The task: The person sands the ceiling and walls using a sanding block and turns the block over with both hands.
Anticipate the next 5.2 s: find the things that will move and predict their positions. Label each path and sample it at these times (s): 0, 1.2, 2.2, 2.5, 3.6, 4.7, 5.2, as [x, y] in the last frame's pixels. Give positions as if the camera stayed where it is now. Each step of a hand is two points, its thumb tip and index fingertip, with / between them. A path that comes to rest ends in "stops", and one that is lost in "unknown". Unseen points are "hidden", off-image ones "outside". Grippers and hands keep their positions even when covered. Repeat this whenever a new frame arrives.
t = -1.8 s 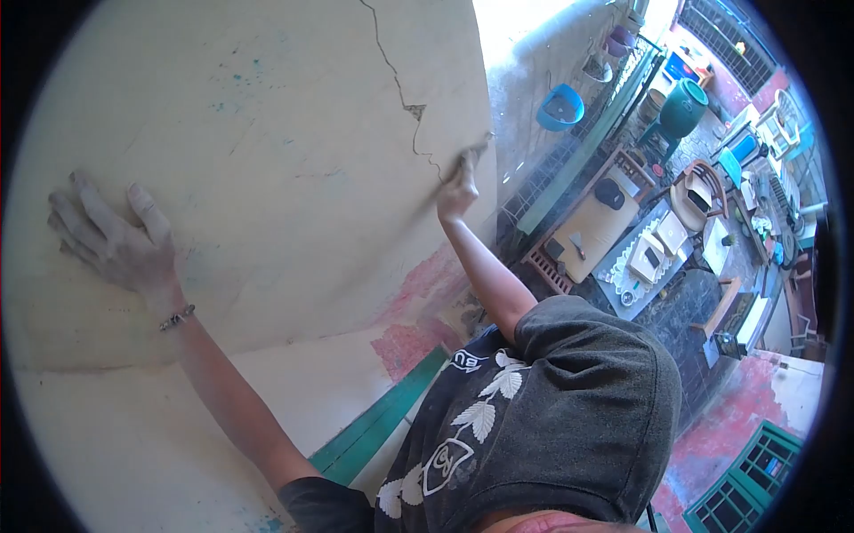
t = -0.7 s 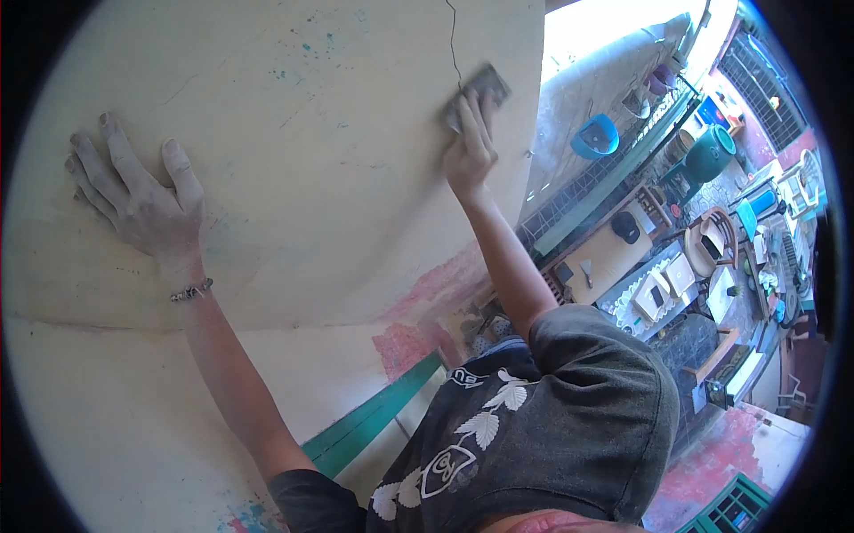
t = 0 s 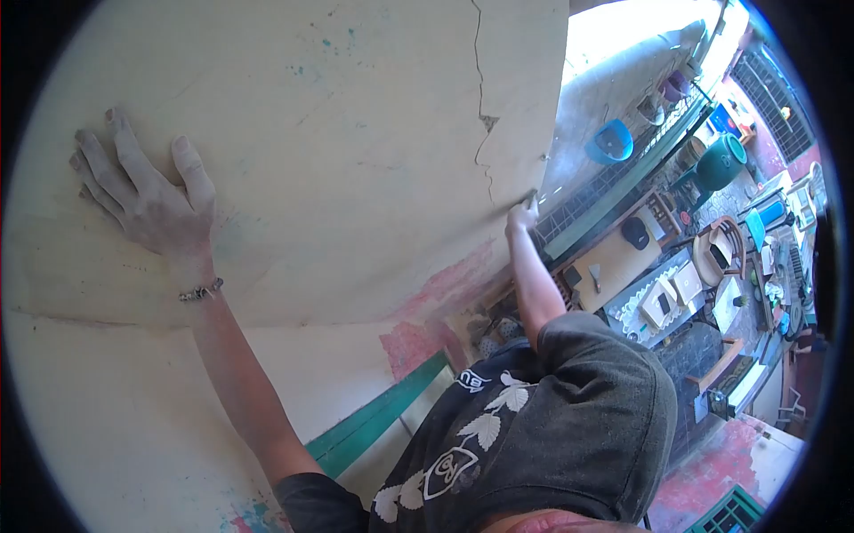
dark gray sanding block: [531, 199] [510, 195] [525, 89] [512, 108] [419, 202] hidden hidden
left hand: [185, 133]/[124, 104] [188, 135]/[128, 110] [192, 140]/[133, 112] [190, 143]/[131, 116] [185, 163]/[130, 140] [236, 237]/[203, 215] [242, 247]/[207, 227]
right hand: [531, 193]/[535, 188] [503, 200]/[512, 190] [509, 113]/[522, 92] [499, 123]/[506, 100] [431, 198]/[410, 200] unknown

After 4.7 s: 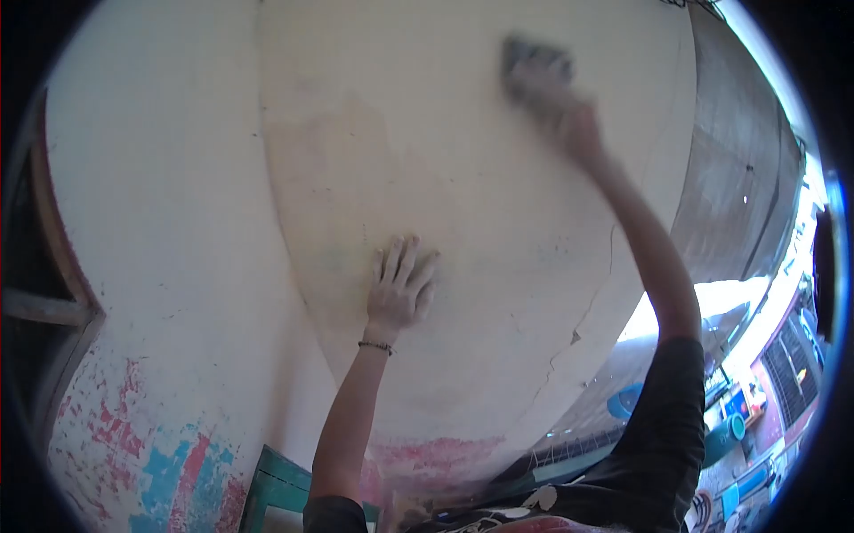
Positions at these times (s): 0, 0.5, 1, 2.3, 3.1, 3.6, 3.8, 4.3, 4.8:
dark gray sanding block: [535, 69] outside [329, 86] [128, 104] [110, 167] [103, 211] hidden [149, 309] hidden
left hand: [430, 283]/[435, 251] [423, 291]/[427, 258] [424, 292]/[428, 260] [167, 521]/[123, 496] unknown
right hand: [539, 104]/[516, 78] outside [346, 108]/[324, 111] [139, 147]/[109, 121] unknown

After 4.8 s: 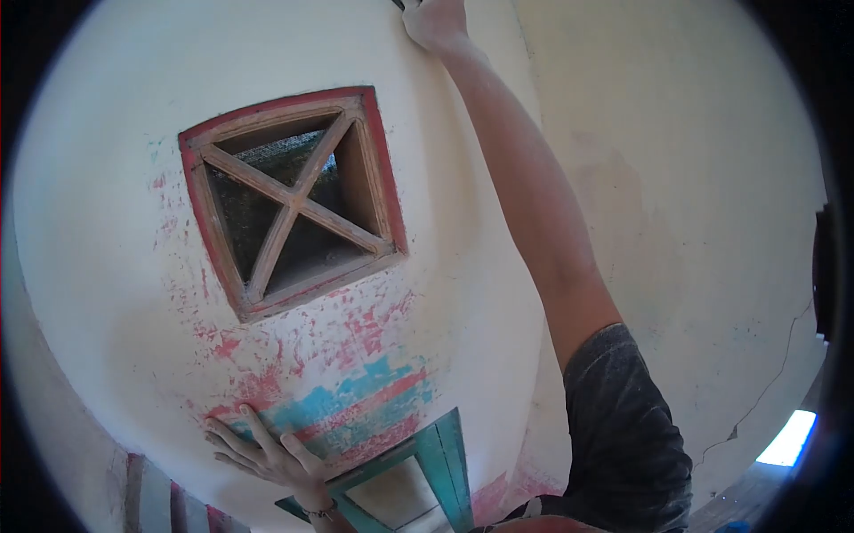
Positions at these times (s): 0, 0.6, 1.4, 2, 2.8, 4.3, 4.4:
dark gray sanding block: [400, 4] [447, 172] [437, 190] [449, 207] [459, 145] hidden hidden
right hand: outside [448, 207]/[429, 176] [442, 225]/[418, 198] [453, 240]/[430, 213] [459, 183]/[444, 151] unknown

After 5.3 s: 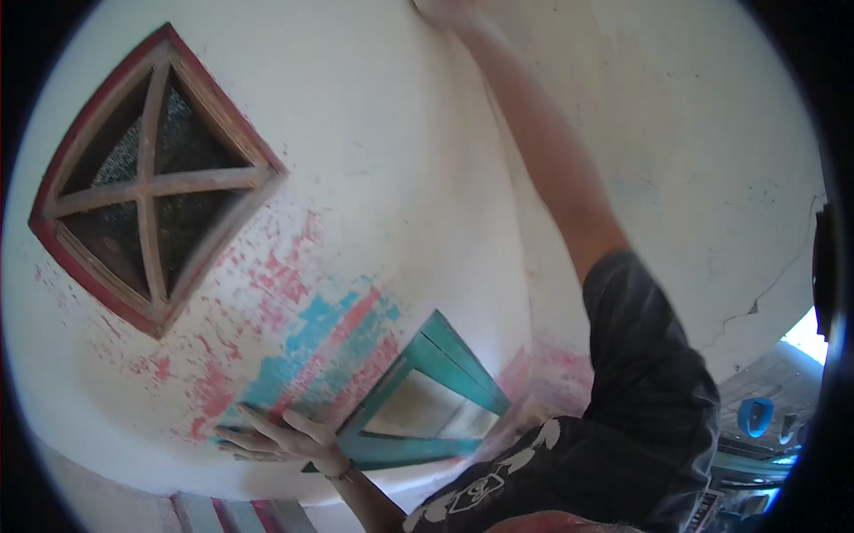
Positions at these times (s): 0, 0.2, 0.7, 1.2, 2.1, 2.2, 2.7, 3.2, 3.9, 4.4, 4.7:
dark gray sanding block: hidden [508, 206] [560, 334] [574, 337] [569, 384] [569, 388] [571, 387] [572, 387] [581, 386] [577, 385] [585, 383]

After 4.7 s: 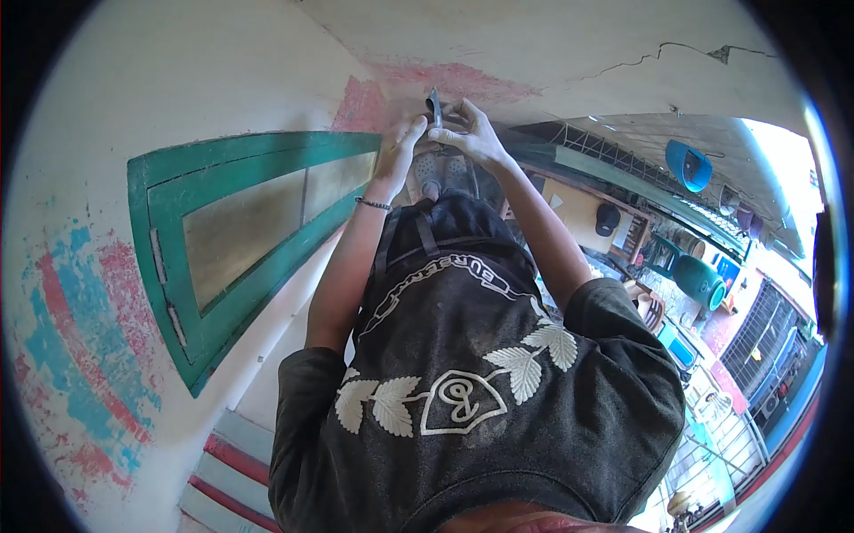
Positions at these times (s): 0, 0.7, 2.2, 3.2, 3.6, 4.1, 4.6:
dark gray sanding block: [434, 109] [398, 113] [156, 109] hidden [166, 60] [260, 33] [111, 21]
left hand: [421, 120]/[433, 118] [385, 111]/[380, 108] [100, 378]/[77, 392] [99, 363]/[75, 383] [98, 359]/[74, 380] unknown
right hand: [431, 132]/[442, 117] [397, 114]/[390, 107] [152, 131]/[130, 118] unknown

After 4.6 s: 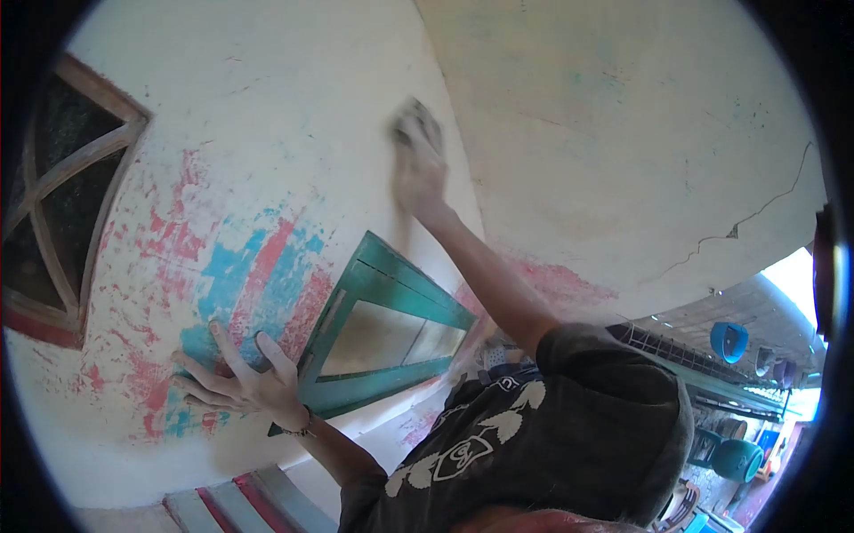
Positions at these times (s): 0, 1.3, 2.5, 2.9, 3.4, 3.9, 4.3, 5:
dark gray sanding block: [412, 124] [390, 36] [485, 178] [675, 29] [552, 248] [675, 91] hidden hidden
left hand: [258, 333]/[214, 321] [256, 331]/[211, 321] [255, 338]/[211, 331] [260, 336]/[217, 331] [261, 336]/[216, 334] [264, 351]/[220, 346] [260, 349]/[216, 347] [260, 358]/[225, 358]
right hand: [407, 145]/[407, 120] [388, 71]/[383, 41] [493, 191]/[478, 176] [669, 19]/outside [556, 247]/[550, 238] [694, 127]/[674, 94] unknown

